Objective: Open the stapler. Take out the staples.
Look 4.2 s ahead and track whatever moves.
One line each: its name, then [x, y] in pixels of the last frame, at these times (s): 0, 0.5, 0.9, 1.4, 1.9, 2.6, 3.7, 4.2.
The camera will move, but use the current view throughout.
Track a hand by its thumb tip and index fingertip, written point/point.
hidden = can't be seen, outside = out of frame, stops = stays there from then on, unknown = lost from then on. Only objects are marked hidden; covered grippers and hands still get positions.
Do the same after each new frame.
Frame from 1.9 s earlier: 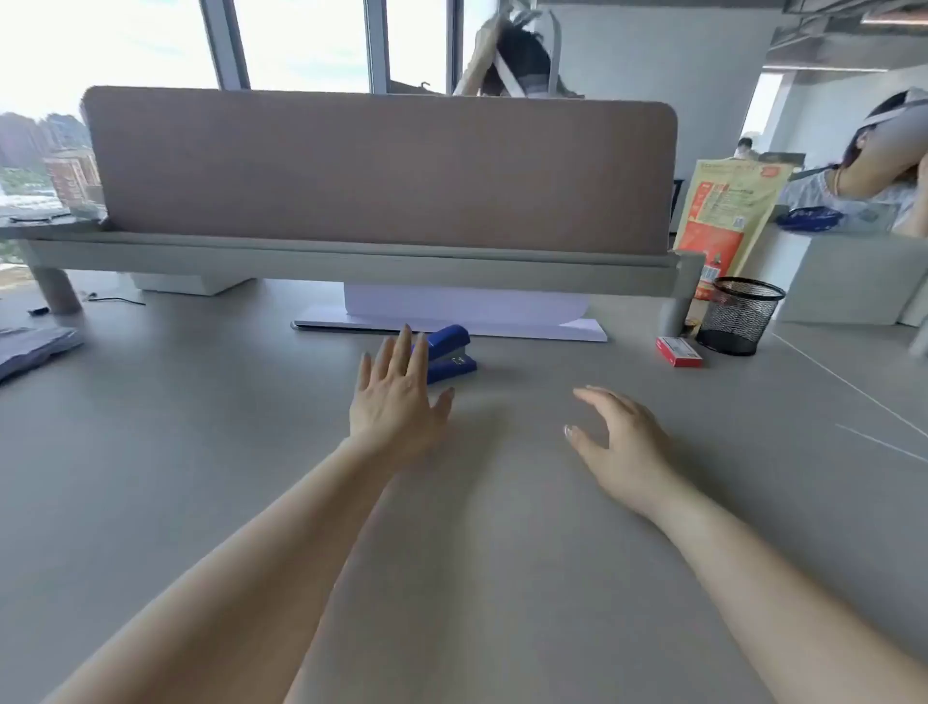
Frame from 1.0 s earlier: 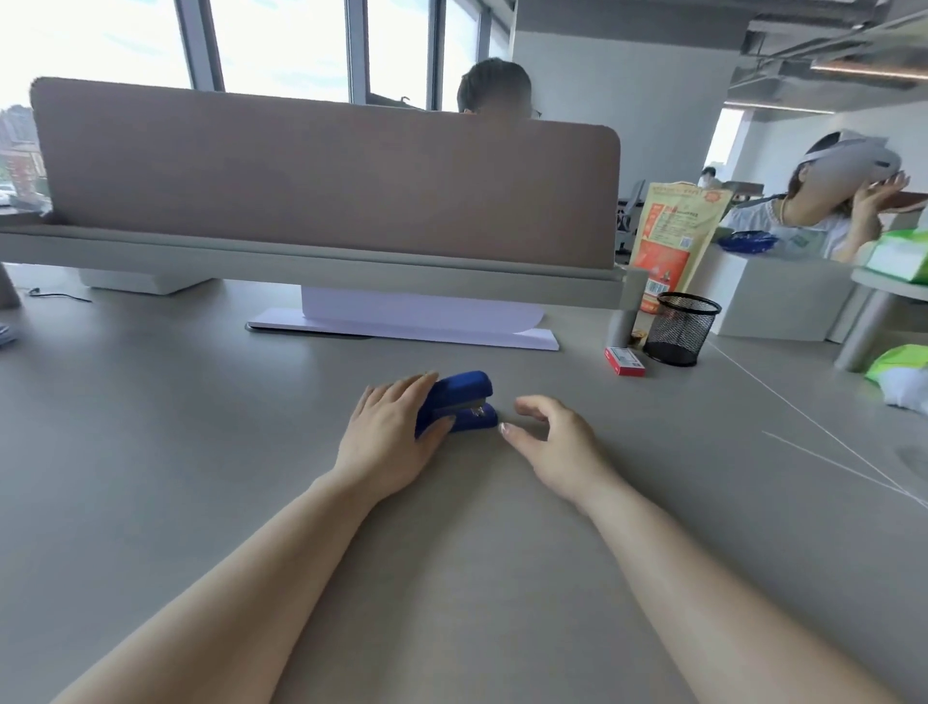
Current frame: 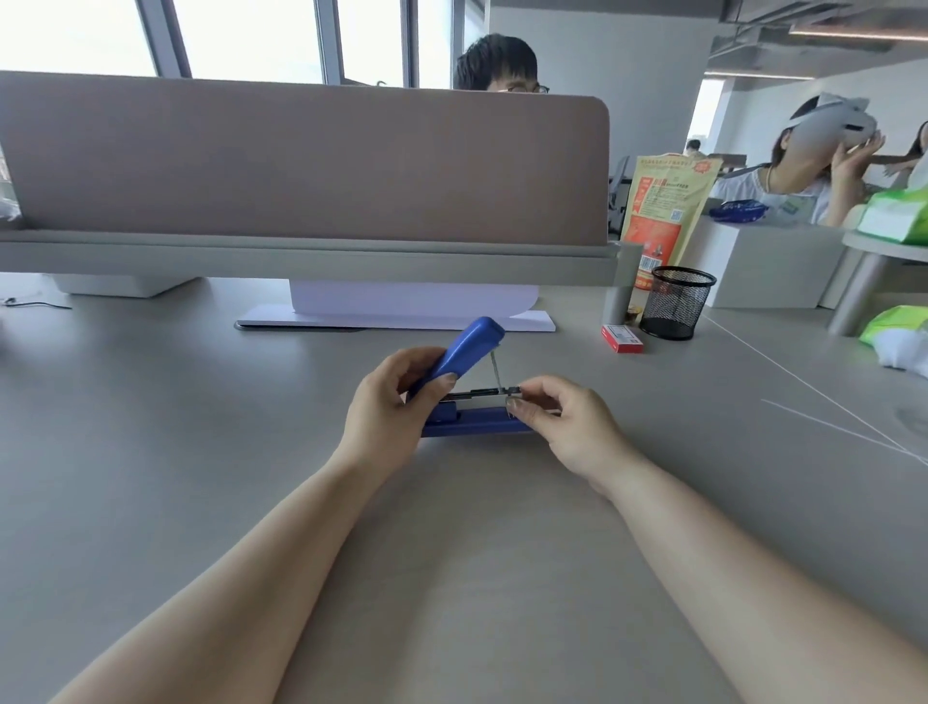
blue stapler: [467, 401] [456, 405] [456, 412] [447, 404] [461, 408] stops
small red and white staple box: [622, 338] [622, 338] [622, 338] [622, 338] [622, 338] [624, 333] [658, 444] [660, 451]
left hand: [450, 377]/[451, 355] [422, 368]/[412, 323] [402, 391]/[378, 331] [388, 396]/[342, 376] [506, 404]/[499, 378] [638, 468]/[629, 411] [627, 453]/[614, 405] [628, 456]/[622, 416]
right hand: [509, 401]/[506, 399] [528, 391]/[524, 391] [537, 398]/[536, 397] [535, 410]/[534, 393] [629, 398]/[627, 393] [613, 360]/[620, 335] [667, 463]/[673, 444] [665, 469]/[676, 436]

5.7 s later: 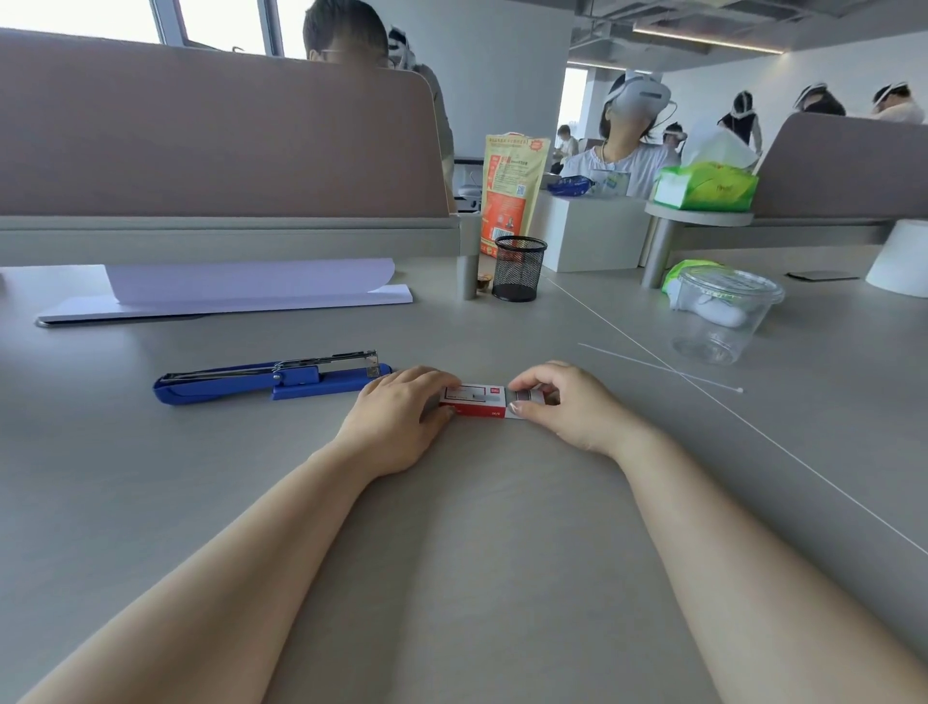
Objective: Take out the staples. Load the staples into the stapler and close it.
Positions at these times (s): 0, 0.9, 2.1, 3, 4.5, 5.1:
small red and white staple box: [478, 401] [479, 402] [488, 404] hidden [399, 394] [399, 394]
silver strip of staples: hidden [515, 390] [524, 393] [385, 354] [370, 410] [366, 373]
left hand: [453, 402]/[460, 378] [456, 401]/[461, 380] [457, 400]/[459, 388] [384, 376]/[354, 363] [281, 372]/[282, 349] [283, 371]/[282, 353]
right hand: [511, 406]/[507, 389] [512, 384]/[513, 375] [530, 381]/[529, 367] [399, 346]/[404, 337] [369, 415]/[369, 395] [363, 377]/[370, 367]

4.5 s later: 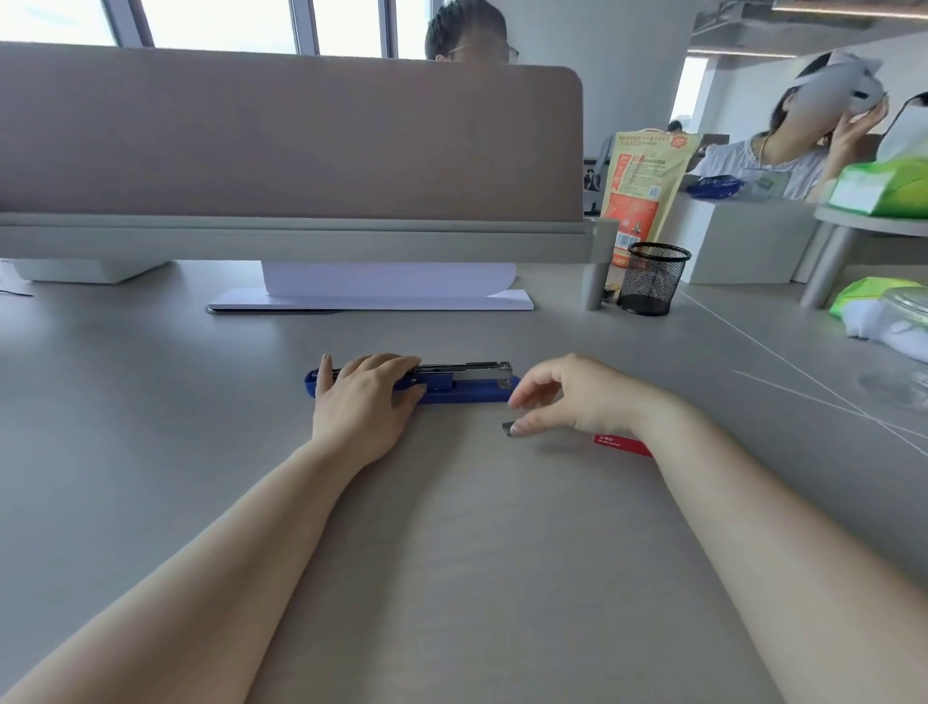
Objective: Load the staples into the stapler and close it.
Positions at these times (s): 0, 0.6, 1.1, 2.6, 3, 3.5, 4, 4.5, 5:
blue stapler: [432, 383] [434, 384] [434, 389] [438, 392] [436, 392] [419, 392] [439, 394] [475, 387] [485, 393]
silver strip of staples: [509, 427] [508, 387] [512, 364] [490, 374] [482, 373] hidden hidden hidden hidden
left hand: [419, 376]/[418, 352] [421, 376]/[418, 356] [420, 370]/[418, 356] [428, 372]/[430, 364] [420, 371]/[423, 365] [358, 366]/[291, 360] [418, 348]/[372, 269] [468, 405]/[466, 340] [471, 416]/[468, 358]
right hand: [509, 432]/[507, 409] [504, 391]/[513, 381] [513, 355]/[514, 354] [489, 379]/[487, 369] [509, 381]/[497, 373] [513, 396]/[526, 370] [524, 394]/[516, 359] [524, 391]/[509, 334] [533, 395]/[495, 348]

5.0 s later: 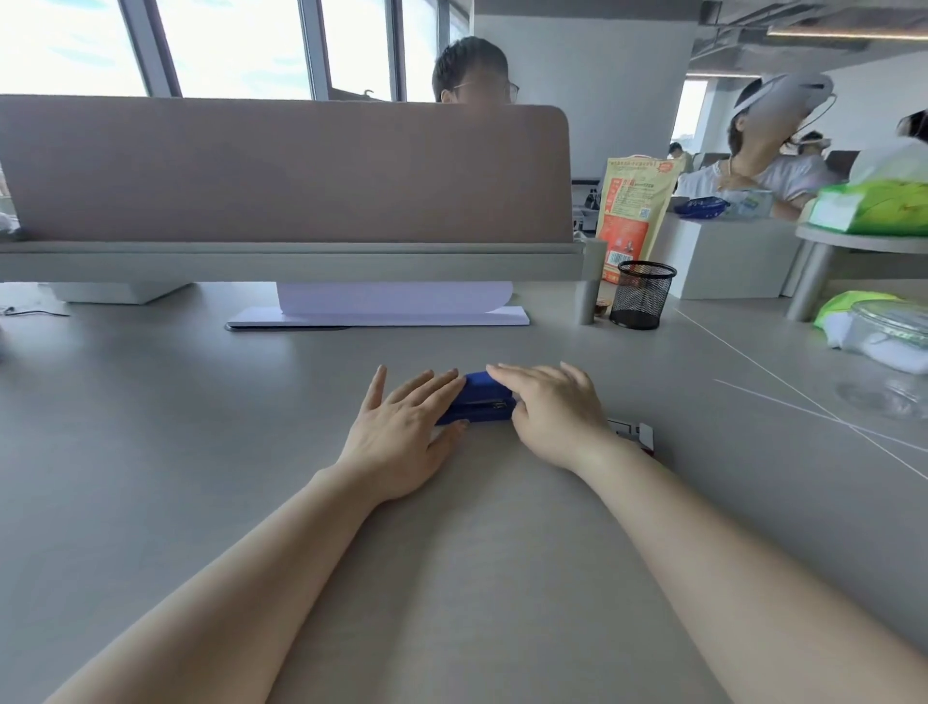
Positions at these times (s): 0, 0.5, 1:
blue stapler: [478, 399] [479, 393] [484, 353]
small red and white staple box: [629, 434] [614, 437] [578, 369]
left hand: [464, 419]/[463, 367] [483, 415]/[474, 364] [492, 368]/[474, 330]
right hand: [523, 401]/[488, 358] [601, 440]/[595, 421] [592, 375]/[573, 361]

